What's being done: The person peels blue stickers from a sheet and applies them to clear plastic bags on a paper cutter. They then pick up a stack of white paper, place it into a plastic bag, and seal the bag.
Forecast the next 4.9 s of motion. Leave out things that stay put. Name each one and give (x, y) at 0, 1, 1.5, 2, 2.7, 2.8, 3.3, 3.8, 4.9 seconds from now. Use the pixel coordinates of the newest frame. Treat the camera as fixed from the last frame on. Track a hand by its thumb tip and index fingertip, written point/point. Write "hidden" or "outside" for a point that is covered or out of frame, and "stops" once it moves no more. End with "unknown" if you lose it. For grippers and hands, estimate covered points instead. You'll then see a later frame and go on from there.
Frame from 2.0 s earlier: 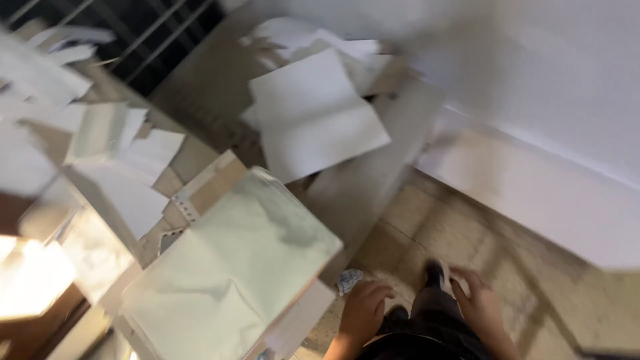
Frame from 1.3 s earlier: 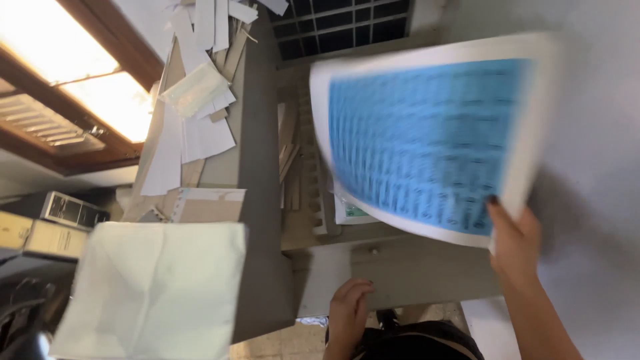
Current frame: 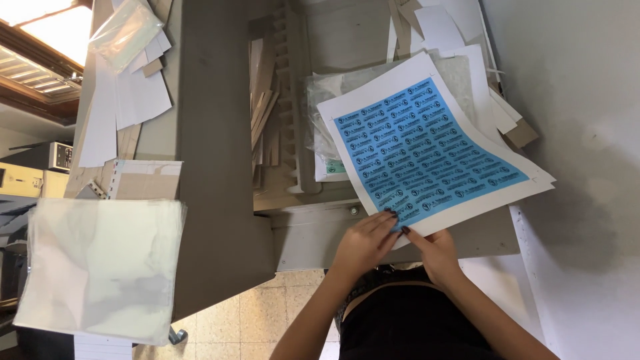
blue sticker sheet: (428, 150) (427, 156) (420, 163) (416, 167) (411, 172) (409, 171) (407, 171) (412, 173) (412, 193)
small blue sticker: (410, 215) (410, 215) hidden hidden hidden hidden hidden hidden (433, 209)
left hand: (397, 233)/(397, 220) (399, 236)/(398, 237) (397, 239)/(398, 233) (397, 239)/(400, 239) (391, 244)/(389, 240) (380, 241)/(377, 239) (374, 263)/(364, 245) (386, 247)/(386, 240) (392, 271)/(389, 247)
right hand: (406, 231)/(414, 209) (413, 228)/(418, 275) (401, 234)/(398, 227) (405, 237)/(402, 232) (401, 238)/(395, 237) (395, 238)/(390, 236) (381, 253)/(369, 231) (393, 243)/(380, 228) (442, 206)/(437, 199)

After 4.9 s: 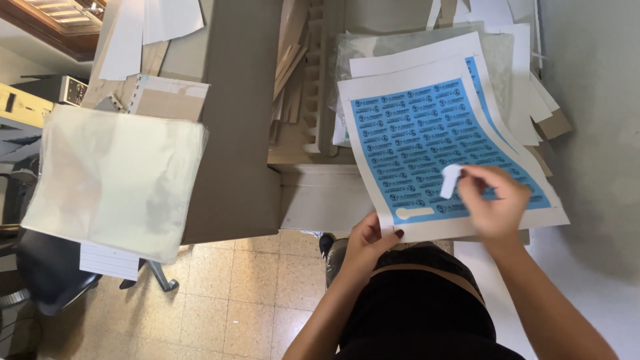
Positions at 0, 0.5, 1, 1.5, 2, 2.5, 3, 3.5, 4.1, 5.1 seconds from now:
blue sticker sheet: (440, 152) (442, 124) (442, 127) (440, 132) (438, 134) (412, 121) hidden hidden hidden hidden
small blue sticker: (451, 180) (470, 188) (482, 165) (457, 164) (452, 157) (402, 221) (201, 325) (106, 234) (9, 142) (147, 85)
small blue sticker: hidden hidden hidden hidden (444, 188) (374, 240) hidden hidden (31, 155) (123, 108)
left hand: (401, 233)/(401, 210) (396, 211)/(403, 204) (428, 215)/(433, 198) (429, 201)/(419, 188) (432, 198)/(427, 190) (371, 235)/(382, 236) (211, 329)/(199, 314) (78, 304)/(63, 293) (14, 154)/(5, 133) (122, 100)/(141, 80)
right hand: (463, 176)/(460, 167) (481, 185)/(482, 178) (441, 202)/(437, 181) (438, 197)/(434, 190) (444, 186)/(440, 186) (375, 252)/(373, 246) (234, 339)/(225, 340) (105, 310)/(108, 311) (45, 161)/(44, 158) (121, 116)/(127, 120)

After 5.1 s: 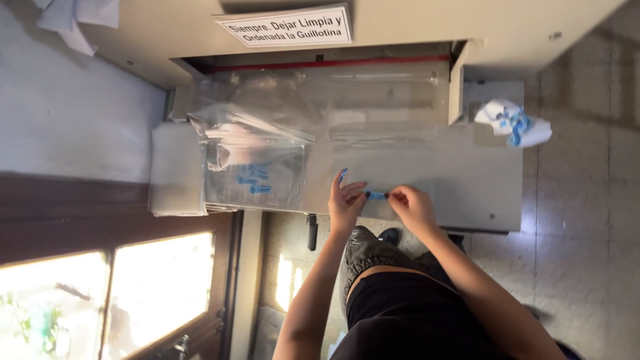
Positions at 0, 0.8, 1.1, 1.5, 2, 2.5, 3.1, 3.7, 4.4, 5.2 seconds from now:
small blue sticker: (376, 195) (373, 201) (374, 200) (375, 200) (376, 200) (376, 200) (379, 211) (258, 217) (260, 191) (260, 191)
clear plastic bag: (385, 140) (385, 140) (385, 140) (385, 140) (385, 140) (385, 140) (381, 158) (277, 164) (257, 146) (257, 146)
left hand: (365, 197)/(341, 170) (362, 202)/(339, 181) (364, 200)/(342, 181) (367, 201)/(345, 181) (368, 200)/(349, 181) (370, 201)/(346, 180) (363, 227)/(369, 209) (230, 209)/(243, 193) (228, 222)/(228, 174) (361, 237)/(364, 214)
right hand: (387, 197)/(390, 196) (384, 198)/(387, 201) (383, 198)/(388, 200) (386, 198)/(390, 200) (386, 198)/(391, 200) (387, 200)/(396, 203) (404, 215)/(409, 196) (377, 168)/(382, 144) (381, 243)/(382, 213) (403, 245)/(401, 222)

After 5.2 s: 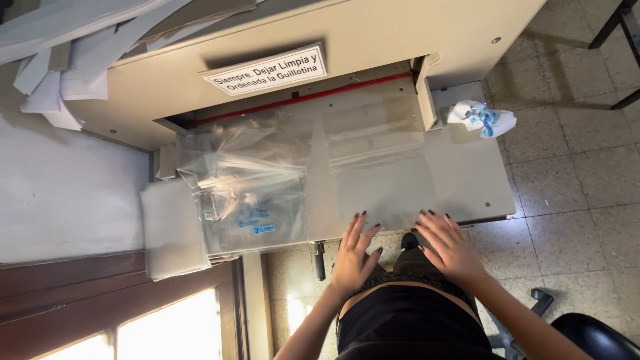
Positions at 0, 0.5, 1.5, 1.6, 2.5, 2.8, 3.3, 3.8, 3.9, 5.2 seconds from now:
small blue sticker: hidden (391, 217) (387, 205) (387, 206) (384, 206) (391, 207) stops
clear plastic bag: (255, 182) (255, 182) (255, 182) (255, 182) (255, 182) (255, 182) (255, 182) (264, 192) (263, 187) (260, 186)
stack of labeled clear plastic bags: (252, 180) (252, 180) (252, 180) (252, 180) (252, 180) (252, 180) (252, 180) (262, 191) (260, 184) (256, 185)
left hand: (380, 249)/(378, 225) (389, 222)/(389, 214) (380, 210)/(375, 213) (380, 210)/(375, 213) (378, 211)/(363, 211) (371, 213)/(359, 211) (363, 249)/(375, 231) (223, 199)/(191, 197) (223, 188)/(200, 181) (219, 187)/(211, 152)
right hand: (422, 248)/(414, 226) (404, 216)/(405, 216) (392, 205)/(399, 205) (392, 204)/(400, 205) (389, 203)/(416, 207) (420, 195)/(436, 203) (446, 217)/(436, 201) (302, 178)/(321, 163) (288, 168)/(311, 155) (286, 162)/(313, 147)

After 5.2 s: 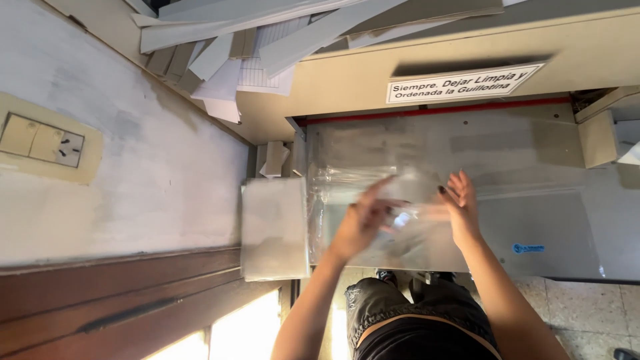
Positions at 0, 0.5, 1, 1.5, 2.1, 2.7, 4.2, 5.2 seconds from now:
small blue sticker: hidden (496, 280) (514, 232) stops
clear plastic bag: (405, 210) (537, 234) (543, 199) (502, 199) stops
stack of labeled clear plastic bags: (360, 200) (360, 200) (375, 196) (374, 202) (378, 201) (376, 204) (393, 208) (397, 198)
left hand: (386, 212)/(392, 173) (476, 228)/(463, 187) (349, 208)/(335, 195) (337, 193)/(317, 194) (342, 184)/(324, 186) (342, 192)/(336, 190) (337, 214)/(328, 217) (322, 214)/(315, 211)
right hand: (439, 188)/(463, 175) (576, 221)/(570, 217) (568, 170)/(616, 146) (399, 180)/(421, 170) (405, 182)/(409, 184) (401, 190)/(409, 182) (465, 231)/(465, 220) (433, 234)/(438, 227)

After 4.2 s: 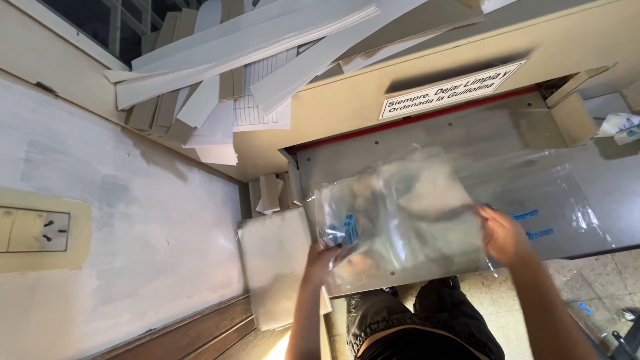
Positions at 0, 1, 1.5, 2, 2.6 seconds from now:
stack of labeled clear plastic bags: (400, 215) (406, 209) (404, 203) (405, 214) (527, 238)
left hand: (353, 234)/(345, 238) (337, 237)/(327, 235) (339, 227)/(335, 221) (353, 244)/(355, 233) (445, 272)/(438, 270)
right hand: (479, 224)/(477, 213) (454, 234)/(456, 225) (445, 237)/(451, 219) (444, 232)/(446, 238) (569, 172)/(596, 190)

